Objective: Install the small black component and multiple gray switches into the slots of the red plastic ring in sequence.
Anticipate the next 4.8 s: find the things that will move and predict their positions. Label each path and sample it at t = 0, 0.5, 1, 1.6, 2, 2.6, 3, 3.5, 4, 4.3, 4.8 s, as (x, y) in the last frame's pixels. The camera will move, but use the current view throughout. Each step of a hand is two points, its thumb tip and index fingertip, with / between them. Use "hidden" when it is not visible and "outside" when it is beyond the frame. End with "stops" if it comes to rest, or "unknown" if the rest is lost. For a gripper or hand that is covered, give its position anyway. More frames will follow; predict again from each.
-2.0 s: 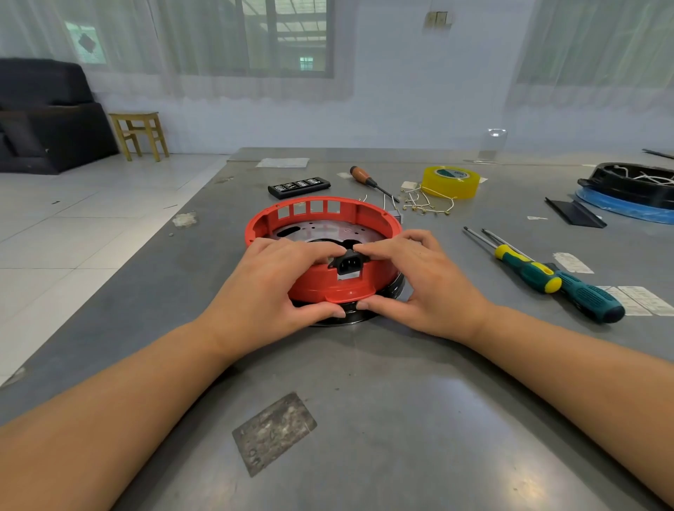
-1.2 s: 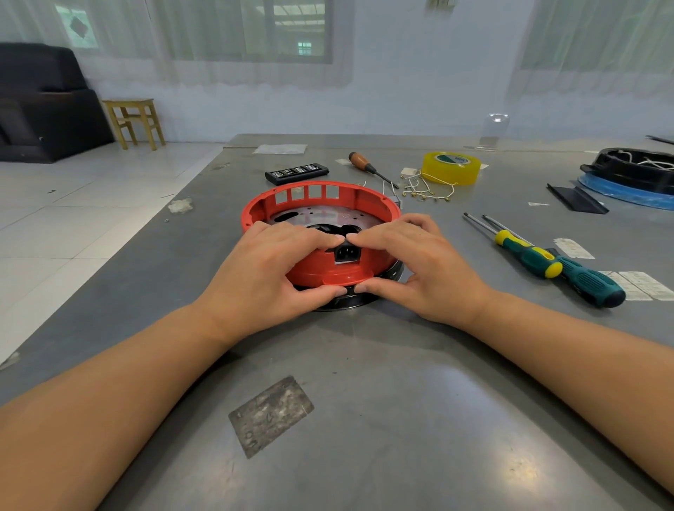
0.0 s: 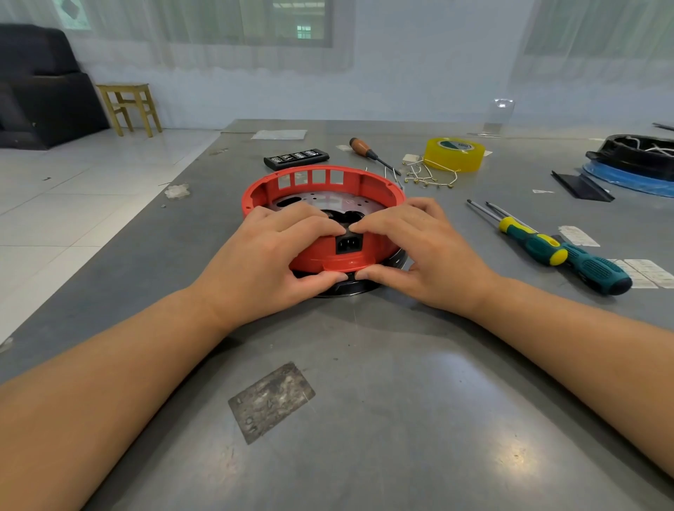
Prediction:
red plastic ring on black base: (323, 224) (326, 224) (333, 231) (304, 246) (275, 241) (248, 229) (249, 225) (250, 224) (269, 226) (277, 224) (264, 227)
small black power socket: (349, 242) (347, 244) (298, 230) (230, 210) (179, 194) (209, 177) stops
gray rocker switch: hidden hidden hidden (391, 186) (391, 186) (391, 186) (392, 189) (404, 203) (385, 237) (378, 233) (344, 242)
left hand: (339, 273)/(336, 231) (337, 278)/(333, 237) (322, 225)/(315, 251) (245, 187)/(253, 231) (339, 228)/(307, 255) (314, 235)/(296, 248) (312, 232)/(295, 246) (314, 234)/(295, 247) (322, 238)/(293, 250) (321, 238)/(294, 244) (298, 241)/(284, 226)
right hand: (359, 267)/(355, 225) (376, 267)/(379, 196) (329, 282)/(348, 244) (376, 271)/(377, 219) (328, 280)/(350, 210) (387, 240)/(394, 221) (391, 202)/(396, 176) (400, 206)/(402, 194) (374, 257)/(386, 218) (365, 251)/(376, 222) (345, 271)/(343, 228)

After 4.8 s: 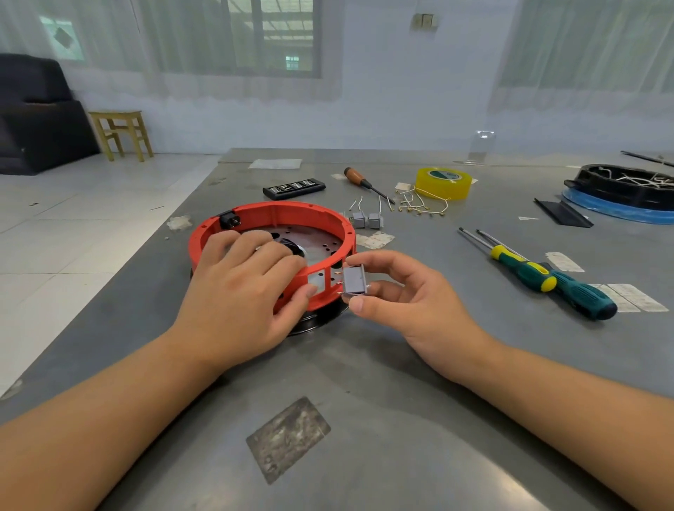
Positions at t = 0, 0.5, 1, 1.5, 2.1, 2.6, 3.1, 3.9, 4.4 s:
gray rocker switch: (354, 280) (351, 292) (341, 293) (334, 286) (319, 284) (317, 283) (308, 288) (293, 293) (293, 293)
left hand: (306, 276)/(292, 261) (333, 300)/(331, 256) (330, 295)/(319, 271) (294, 281)/(288, 253) (307, 283)/(294, 272) (309, 283)/(293, 274) (298, 286)/(288, 278) (281, 298)/(274, 282) (283, 297)/(281, 273)
right hand: (353, 305)/(350, 265) (343, 315)/(350, 272) (348, 298)/(347, 271) (341, 296)/(346, 280) (325, 294)/(332, 284) (324, 290)/(327, 281) (310, 287)/(313, 260) (304, 292)/(302, 274) (303, 288)/(301, 274)

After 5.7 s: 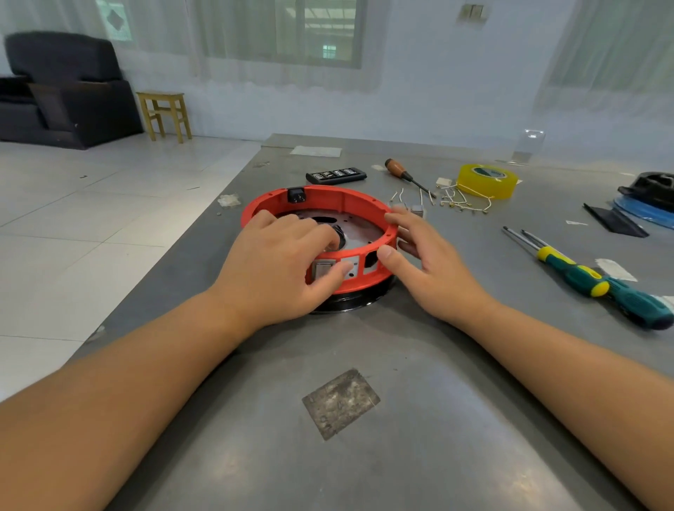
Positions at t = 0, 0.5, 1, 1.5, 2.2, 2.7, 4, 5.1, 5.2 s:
red plastic ring on black base: (320, 244) (302, 235) (302, 235) (308, 238) stops
gray rocker switch: (416, 212) (416, 212) (420, 218) (407, 249) (381, 274) (374, 268) (366, 271) (336, 267) (335, 267)
left hand: (343, 258)/(324, 252) (334, 246)/(327, 248) (323, 254)/(315, 252) (327, 260)/(323, 254) (382, 280)/(357, 258) (368, 275)/(351, 249) (322, 240)/(328, 234) (313, 254)/(328, 245) (315, 256)/(329, 247)
right hand: (382, 247)/(383, 213) (412, 229)/(419, 206) (417, 222)/(419, 211) (399, 263)/(404, 231) (376, 284)/(371, 258) (385, 274)/(377, 251) (369, 275)/(363, 255) (342, 269)/(333, 253) (341, 266)/(332, 250)

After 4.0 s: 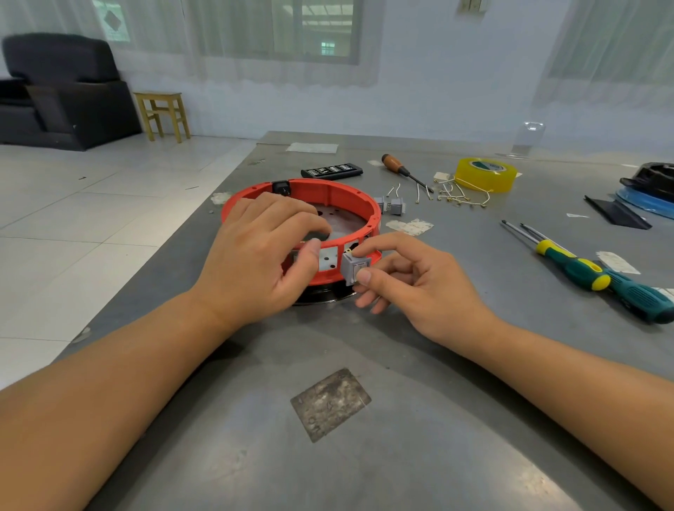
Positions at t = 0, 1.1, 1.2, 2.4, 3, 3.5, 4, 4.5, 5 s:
gray rocker switch: (355, 268) (325, 263) (325, 264) (327, 261) (321, 260) (321, 259) (321, 258) (307, 252) (307, 252)
left hand: (311, 236)/(318, 231) (303, 250)/(319, 242) (305, 253)/(320, 243) (320, 259)/(325, 240) (313, 257)/(309, 240) (312, 256)/(316, 237) (312, 252)/(316, 238) (309, 248)/(316, 237) (319, 243)/(310, 243)
right hand: (360, 272)/(353, 252) (333, 266)/(323, 249) (331, 263)/(322, 246) (339, 257)/(338, 236) (336, 257)/(341, 239) (332, 257)/(335, 237) (331, 255)/(337, 240) (351, 256)/(366, 213) (389, 246)/(390, 220)

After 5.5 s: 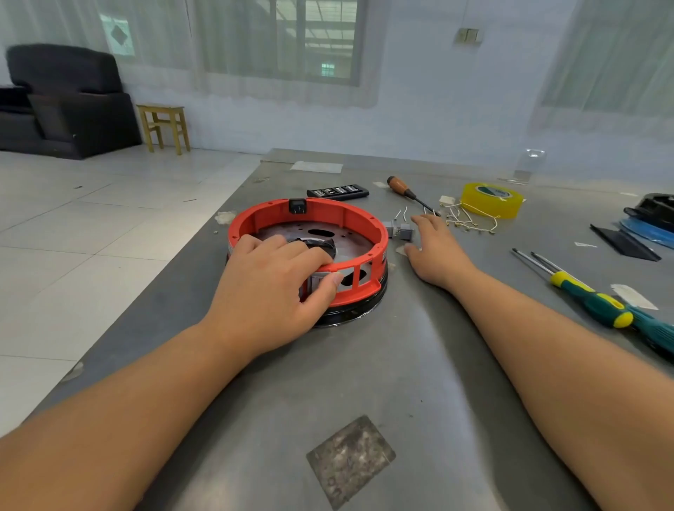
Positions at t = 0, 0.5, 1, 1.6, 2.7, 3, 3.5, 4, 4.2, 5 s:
gray rocker switch: (404, 232) (411, 245) (415, 274) (389, 301) (375, 293) (372, 292) (363, 285) (362, 288) (361, 289) (357, 285)
left hand: (335, 271)/(324, 268) (336, 272)/(324, 269) (337, 273)/(324, 265) (378, 307)/(360, 273) (369, 308)/(347, 265) (365, 306)/(345, 264) (359, 301)/(341, 263) (358, 303)/(341, 268) (360, 302)/(341, 269) (362, 304)/(344, 262)
right hand: (407, 244)/(415, 218) (406, 249)/(406, 236) (406, 284)/(407, 255) (376, 310)/(370, 262) (372, 294)/(369, 273) (373, 290)/(369, 274) (363, 285)/(363, 269) stops

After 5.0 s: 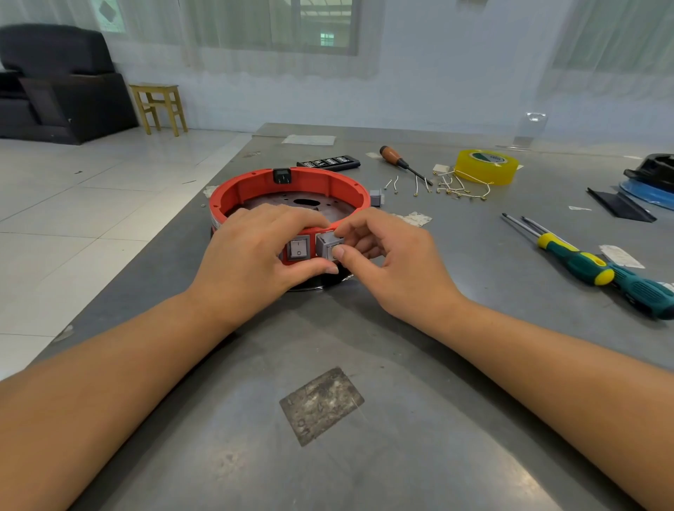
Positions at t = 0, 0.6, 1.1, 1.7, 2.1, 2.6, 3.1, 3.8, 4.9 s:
red plastic ring on black base: (290, 225) (292, 226) (310, 231) (314, 231) (314, 232) (315, 232) (315, 232) (282, 221) (285, 217)
gray rocker switch: (329, 245) (328, 245) (325, 256) (326, 255) (326, 254) (326, 255) (325, 255) (311, 239) (311, 239)
gray rocker switch: (376, 197) (376, 197) (376, 197) (376, 197) (376, 197) (376, 197) (376, 197) (376, 197) (382, 234)
left hand: (337, 265)/(321, 226) (323, 243)/(314, 232) (315, 249)/(318, 236) (323, 248)/(322, 228) (322, 246)/(323, 229) (318, 244)/(319, 234) (321, 243)/(323, 227) (309, 228)/(316, 222) (309, 234)/(313, 219)
right hand: (338, 248)/(338, 232) (335, 244)/(340, 220) (335, 252)/(337, 231) (332, 251)/(340, 237) (332, 249)/(342, 238) (334, 245)/(346, 241) (331, 241)/(342, 239) (392, 236)/(396, 216) (378, 244)/(383, 225)

